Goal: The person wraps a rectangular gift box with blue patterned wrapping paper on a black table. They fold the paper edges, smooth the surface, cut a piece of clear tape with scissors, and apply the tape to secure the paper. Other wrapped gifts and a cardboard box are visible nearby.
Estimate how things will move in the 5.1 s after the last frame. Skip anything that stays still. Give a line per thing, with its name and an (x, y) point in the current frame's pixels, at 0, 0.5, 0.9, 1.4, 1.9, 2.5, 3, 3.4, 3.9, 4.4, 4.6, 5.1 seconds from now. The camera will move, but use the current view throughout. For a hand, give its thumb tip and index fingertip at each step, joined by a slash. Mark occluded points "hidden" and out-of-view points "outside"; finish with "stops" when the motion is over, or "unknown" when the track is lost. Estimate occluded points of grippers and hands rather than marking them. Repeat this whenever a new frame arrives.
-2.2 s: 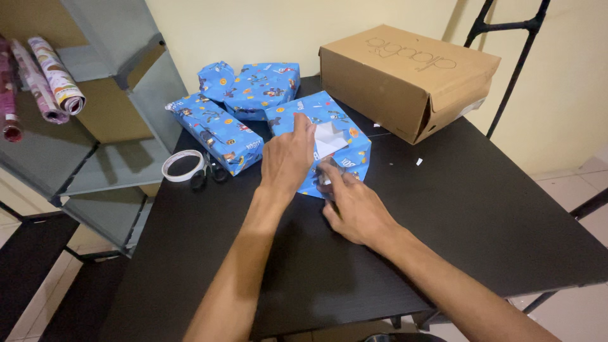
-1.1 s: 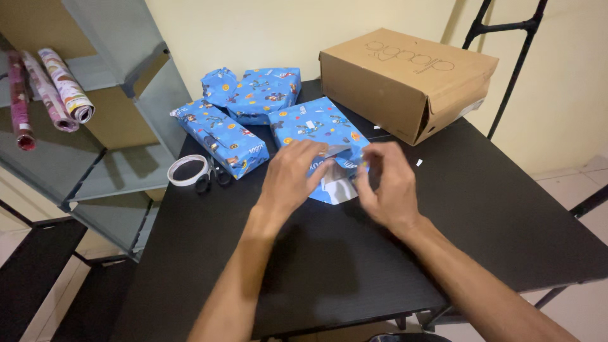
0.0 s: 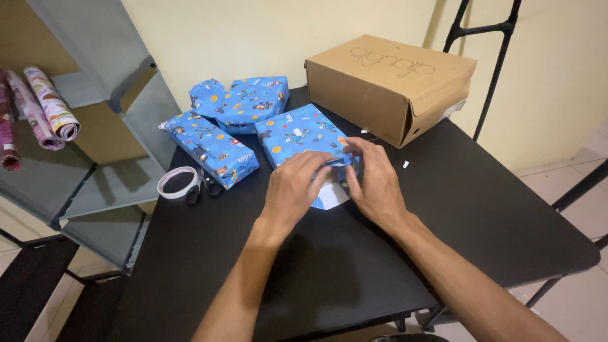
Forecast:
left hand: (329, 169)/(329, 156) (336, 170)/(336, 154) (335, 164)/(338, 155) (334, 159)/(336, 147) (338, 157)/(336, 148) (339, 156)/(337, 149) (338, 156)/(336, 149) (338, 156)/(337, 151) (316, 173)/(314, 157) (309, 179)/(309, 165) (305, 176)/(310, 164) (309, 176)/(319, 164)
right hand: (349, 168)/(351, 138) (348, 166)/(352, 137) (349, 164)/(354, 135) (352, 164)/(348, 137) (352, 156)/(352, 138) (353, 159)/(352, 146) (352, 153)/(350, 145) (351, 157)/(351, 149) (352, 156)/(353, 149) (357, 159)/(353, 153) (351, 155)/(353, 158) (351, 164)/(351, 154)

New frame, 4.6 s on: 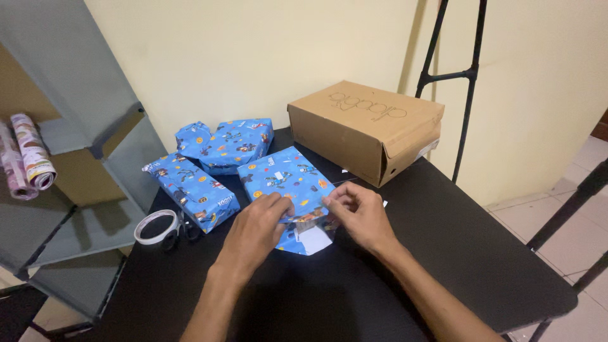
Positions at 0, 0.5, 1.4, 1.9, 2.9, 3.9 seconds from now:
left hand: (281, 224)/(286, 213) (285, 224)/(294, 213) (286, 237)/(296, 229) (282, 235)/(292, 231) (295, 221)/(280, 189) (296, 229)/(292, 198)
right hand: (326, 202)/(329, 205) (328, 209)/(328, 199) (332, 221)/(326, 201) (328, 224)/(322, 200) (322, 221)/(322, 195) (319, 223)/(313, 191)

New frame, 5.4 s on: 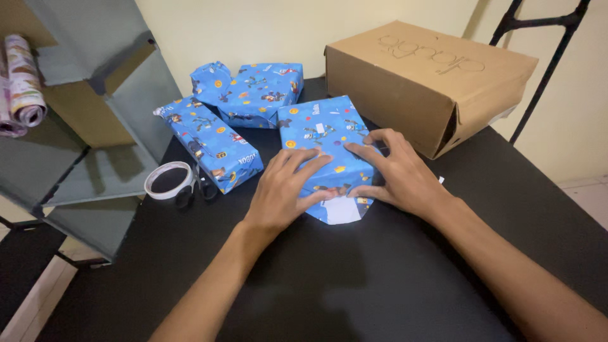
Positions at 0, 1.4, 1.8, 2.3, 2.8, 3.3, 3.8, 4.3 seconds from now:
left hand: (331, 196)/(328, 157) (318, 191)/(315, 152) (318, 191)/(315, 153) (317, 190)/(313, 152) (323, 197)/(312, 155) (313, 189)/(312, 154) (321, 189)/(314, 152) (320, 203)/(313, 154)
right hand: (353, 195)/(348, 145) (358, 181)/(352, 147) (363, 173)/(356, 144) (353, 191)/(354, 145) stops

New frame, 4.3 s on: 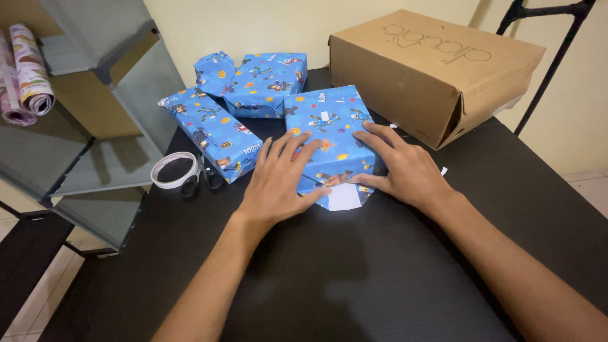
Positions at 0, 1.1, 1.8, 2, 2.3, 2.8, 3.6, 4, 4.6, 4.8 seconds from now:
left hand: (324, 192)/(316, 143) (319, 211)/(321, 196) (313, 201)/(330, 188) (315, 207)/(326, 204) (312, 207)/(322, 208) (321, 211)/(334, 186) (327, 188)/(334, 176) (328, 186)/(323, 177) (326, 181)/(321, 175) (326, 180)/(321, 172)
right hand: (354, 182)/(358, 134) (356, 185)/(358, 135) (355, 184)/(358, 135) (356, 184)/(359, 135) (355, 184)/(359, 135) (354, 184)/(359, 135) (356, 183)/(360, 134) (358, 180)/(357, 135) (360, 164)/(357, 136) (353, 192)/(358, 136)

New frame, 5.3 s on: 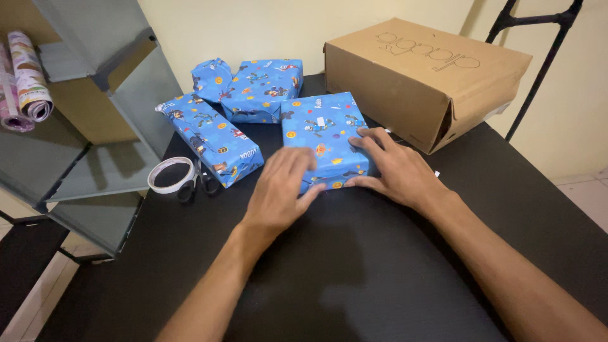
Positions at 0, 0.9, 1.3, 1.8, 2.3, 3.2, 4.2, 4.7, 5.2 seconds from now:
box in blue patterned wrapping paper: (327, 141) (323, 142) (320, 142) (319, 143) (322, 143) (322, 144) (307, 160) (304, 165) (304, 165)
white tape roll: (171, 176) (171, 176) (171, 176) (171, 176) (171, 176) (171, 176) (168, 176) (191, 195) (216, 217)
black-handled scissors: (199, 181) (199, 181) (199, 181) (199, 181) (199, 181) (199, 181) (199, 181) (228, 207) (242, 205)
left hand: (322, 188)/(313, 162) (316, 187)/(313, 151) (319, 185)/(328, 152) (321, 182)/(327, 152) (323, 191)/(324, 150) (313, 176)/(313, 143) (200, 181)/(182, 171) (230, 204)/(204, 187) (230, 205)/(231, 204)
right hand: (349, 185)/(354, 142) (348, 182)/(351, 139) (342, 187)/(337, 139) (341, 181)/(337, 141) (349, 170)/(338, 140) (365, 163)/(351, 137) (343, 182)/(346, 155) (322, 191)/(324, 176) (238, 223)/(251, 198)

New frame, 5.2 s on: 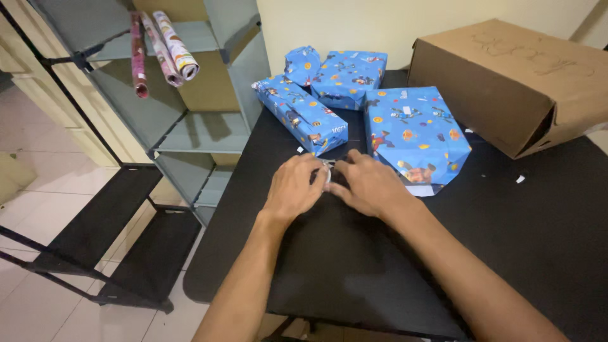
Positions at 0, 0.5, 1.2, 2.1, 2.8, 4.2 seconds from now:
white tape roll: (312, 177) (317, 179) (315, 173) (322, 164) (334, 173) (340, 170)
black-handled scissors: (339, 169) (354, 172) (355, 179) (350, 155) (363, 144) (371, 141)
left hand: (325, 169)/(323, 169) (274, 146)/(278, 140) (306, 154)/(306, 147) (313, 148)/(315, 137) (326, 156)/(328, 144) (348, 171)/(346, 148)
right hand: (328, 186)/(340, 168) (356, 191)/(367, 176) (356, 192)/(377, 180) (347, 168)/(349, 165) (352, 164)/(358, 149) (365, 157)/(368, 147)

